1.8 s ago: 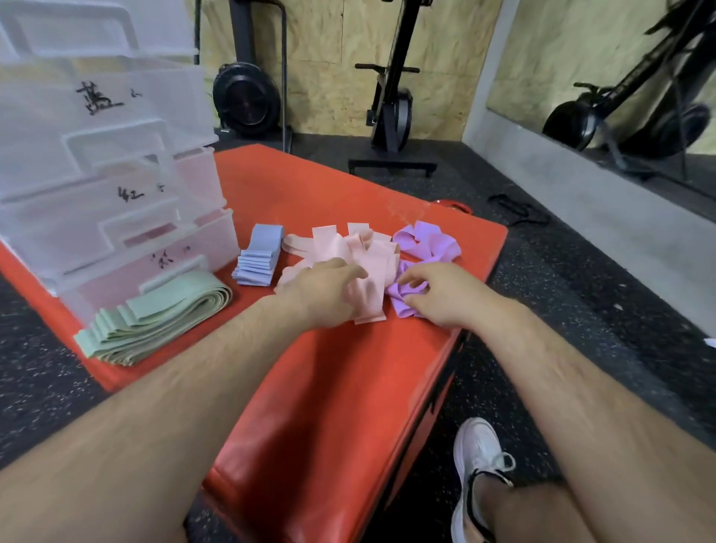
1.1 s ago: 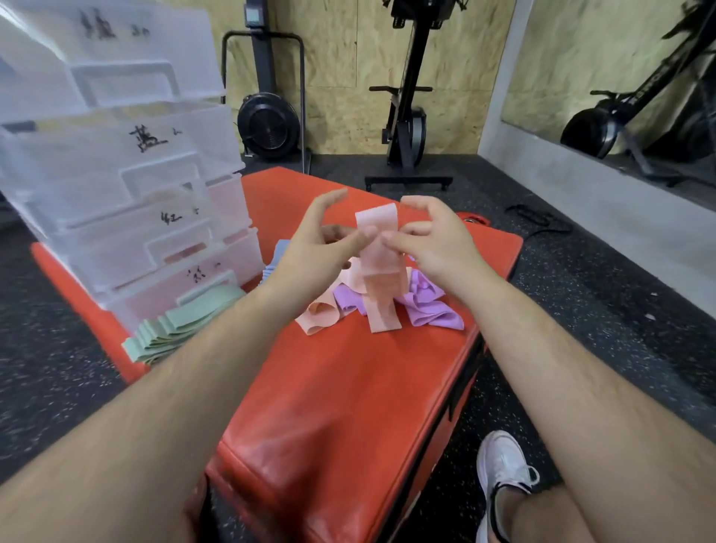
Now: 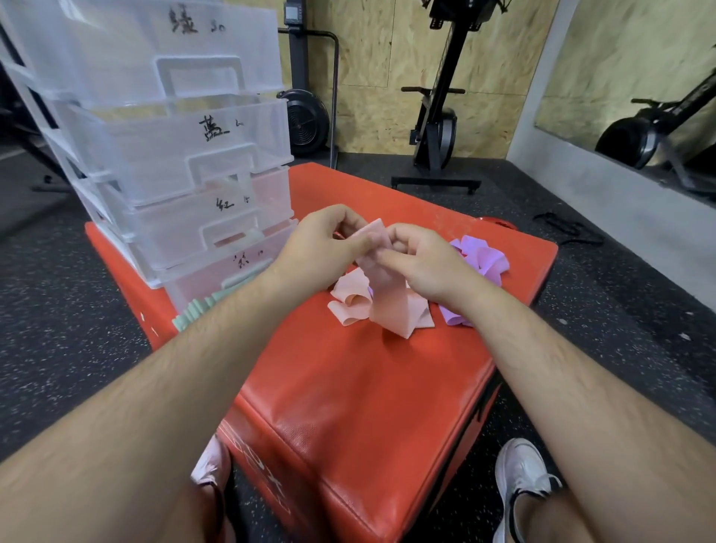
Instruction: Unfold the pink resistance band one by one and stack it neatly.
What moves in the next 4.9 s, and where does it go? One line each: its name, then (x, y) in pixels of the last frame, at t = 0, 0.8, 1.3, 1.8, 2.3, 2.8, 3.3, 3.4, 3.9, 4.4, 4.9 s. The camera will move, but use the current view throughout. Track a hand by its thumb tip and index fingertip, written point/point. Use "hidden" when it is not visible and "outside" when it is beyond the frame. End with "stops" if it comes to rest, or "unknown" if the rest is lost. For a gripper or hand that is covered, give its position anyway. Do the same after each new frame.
pink resistance band: (384, 274) (370, 340) (370, 355) stops
pink resistance band: hidden (407, 279) (407, 279) (407, 279) (396, 253) (420, 237) (400, 252) (400, 252) (389, 271) (380, 281) (390, 283)
left hand: (378, 233)/(366, 237) (281, 327)/(268, 330) (283, 349)/(273, 350) (371, 300)/(360, 294) (377, 263)/(372, 246) (403, 211)/(402, 212) (370, 208)/(369, 207) (368, 209)/(369, 208) (372, 215)/(372, 223) (372, 220)/(370, 227) (292, 211)/(289, 220)
right hand: (373, 253)/(376, 258) (455, 346)/(451, 334) (455, 356)/(460, 355) (414, 297)/(405, 300) (420, 244)/(396, 237) (435, 222)/(426, 197) (419, 253)/(419, 250) (417, 250)/(418, 249) (404, 231)/(400, 222) (366, 252)/(368, 242) (404, 306)/(414, 299)

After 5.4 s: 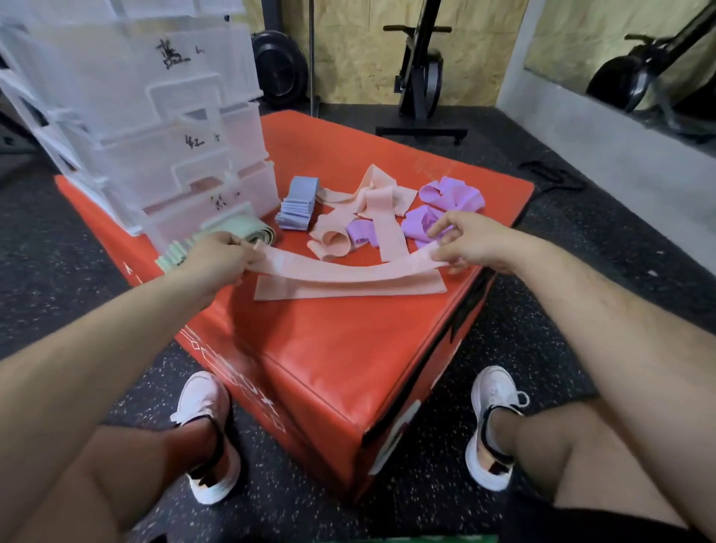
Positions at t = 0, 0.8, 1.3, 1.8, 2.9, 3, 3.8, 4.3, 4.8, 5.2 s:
pink resistance band: (387, 230) (387, 230) (387, 230) (378, 219) (349, 227) (354, 230) (350, 283) stops
pink resistance band: (330, 235) (330, 235) (330, 235) (330, 235) (330, 235) (330, 235) (330, 235) (330, 235) (329, 228) (332, 189)
left hand: (262, 255)/(253, 252) (257, 279)/(261, 281) (341, 240)/(340, 248) (381, 210)/(375, 203) (282, 197)/(273, 202) (273, 203)/(264, 205) (275, 279)/(255, 270) (283, 265)/(272, 262) (339, 233)/(328, 238) (333, 197)/(346, 161)
right hand: (436, 259)/(432, 243) (427, 268)/(424, 273) (403, 258)/(397, 258) (388, 203)/(379, 211) (390, 251)/(389, 237) (404, 247)/(403, 234) (430, 279)/(426, 273) (399, 251)/(403, 255) (344, 235)/(338, 238) (356, 182)/(348, 167)

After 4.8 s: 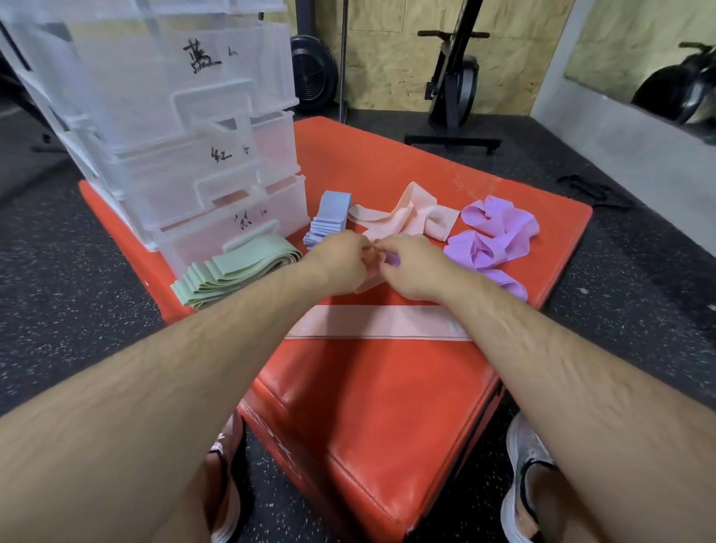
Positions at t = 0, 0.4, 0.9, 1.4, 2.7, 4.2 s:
pink resistance band: (371, 266) (384, 226) (397, 222) (392, 232) (396, 284) (395, 325)
left hand: (375, 260)/(362, 265) (373, 223)/(392, 183) (389, 182)/(384, 190) (392, 179)/(387, 184) (291, 239)/(284, 249) (348, 340)/(350, 306)
right hand: (382, 264)/(373, 265) (401, 207)/(394, 190) (429, 204)/(428, 186) (387, 213)/(384, 198) (480, 259)/(474, 287) (447, 332)/(428, 301)

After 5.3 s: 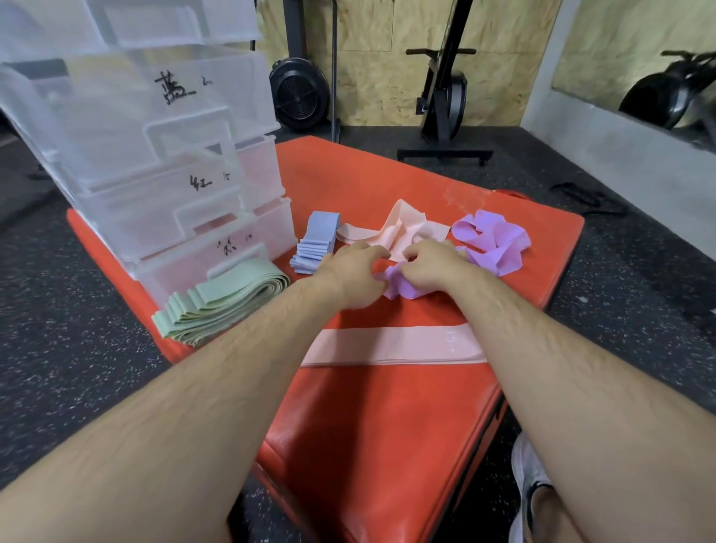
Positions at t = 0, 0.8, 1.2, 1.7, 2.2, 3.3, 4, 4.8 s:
pink resistance band: (394, 231) (384, 248) (383, 250) (371, 259) (377, 333) (373, 355) stops
pink resistance band: (433, 232) (433, 232) (433, 232) (433, 232) (433, 232) (433, 232) (413, 233) (352, 265)
left hand: (387, 278)/(387, 254) (390, 231)/(379, 244) (367, 211)/(361, 231) (298, 214)/(293, 228) (277, 314)/(266, 316) (365, 335)/(360, 310) (388, 267)/(387, 242) (361, 211)/(354, 208)
right hand: (406, 269)/(407, 275) (397, 251)/(390, 228) (384, 227)/(377, 242) (415, 289)/(414, 264) (483, 320)/(479, 304) (440, 292)/(431, 299) (425, 254)/(424, 257) (400, 251)/(369, 252)

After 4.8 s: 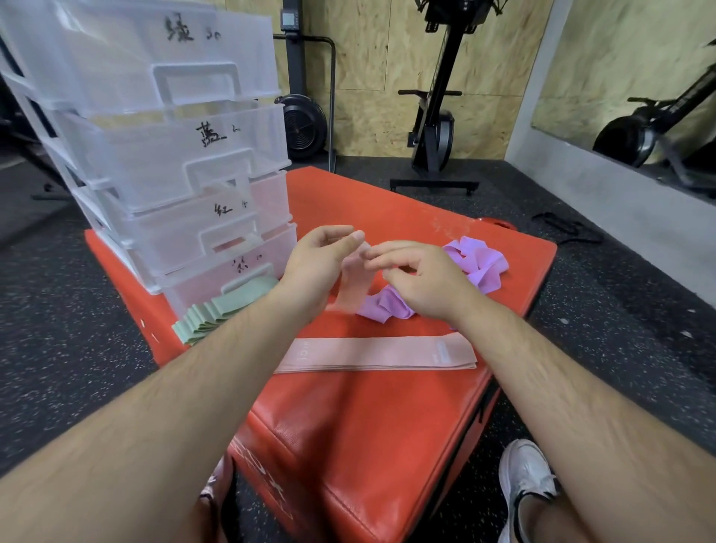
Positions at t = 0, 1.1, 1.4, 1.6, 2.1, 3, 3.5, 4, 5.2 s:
pink resistance band: (354, 280) (355, 277) (353, 268) (357, 283) (379, 326) (381, 355) (399, 356) (421, 363) (365, 369)
left hand: (361, 236)/(354, 233) (352, 227)/(356, 237) (334, 225)/(338, 227) (302, 227)/(300, 231) (286, 305)/(280, 303) (320, 341)/(312, 324) (389, 369)/(391, 349) (410, 377)/(417, 352) (315, 348)/(328, 338)
right hand: (393, 270)/(367, 270) (365, 252)/(376, 221) (350, 265)/(351, 264) (371, 298)/(369, 290) (441, 322)/(444, 319) (457, 339)/(475, 338) (456, 353)/(461, 348) (484, 333)/(480, 325) (342, 337)/(339, 354)

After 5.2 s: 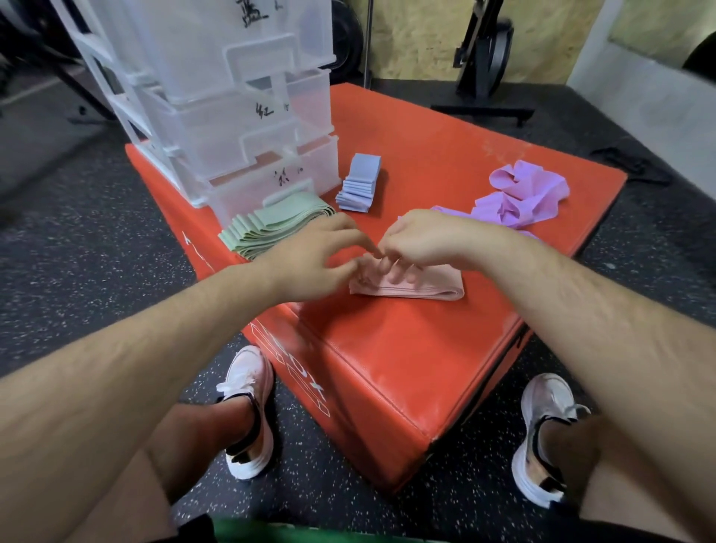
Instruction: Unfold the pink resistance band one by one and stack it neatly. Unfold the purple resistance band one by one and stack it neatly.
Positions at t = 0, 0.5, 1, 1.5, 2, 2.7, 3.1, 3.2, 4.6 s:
pink resistance band: (412, 282) (415, 279) (439, 224) (441, 162) (411, 152) (412, 169) (417, 180) stops
purple resistance band: (444, 221) (444, 221) (444, 221) (444, 221) (444, 221) (444, 221) (444, 221) (442, 218) (481, 180)
left hand: (360, 260)/(373, 252) (370, 282)/(366, 278) (437, 215)/(427, 202) (427, 160)/(428, 152) (397, 183)/(400, 174) (408, 197)/(391, 199) (402, 213)/(403, 202) (413, 215)/(421, 204) (464, 193)/(446, 171)
right hand: (387, 252)/(383, 269) (438, 279)/(452, 276) (447, 204)/(441, 175) (448, 158)/(440, 148) (409, 184)/(407, 177) (414, 204)/(404, 200) (441, 202)/(424, 194) (453, 204)/(440, 202) (458, 155)/(471, 173)

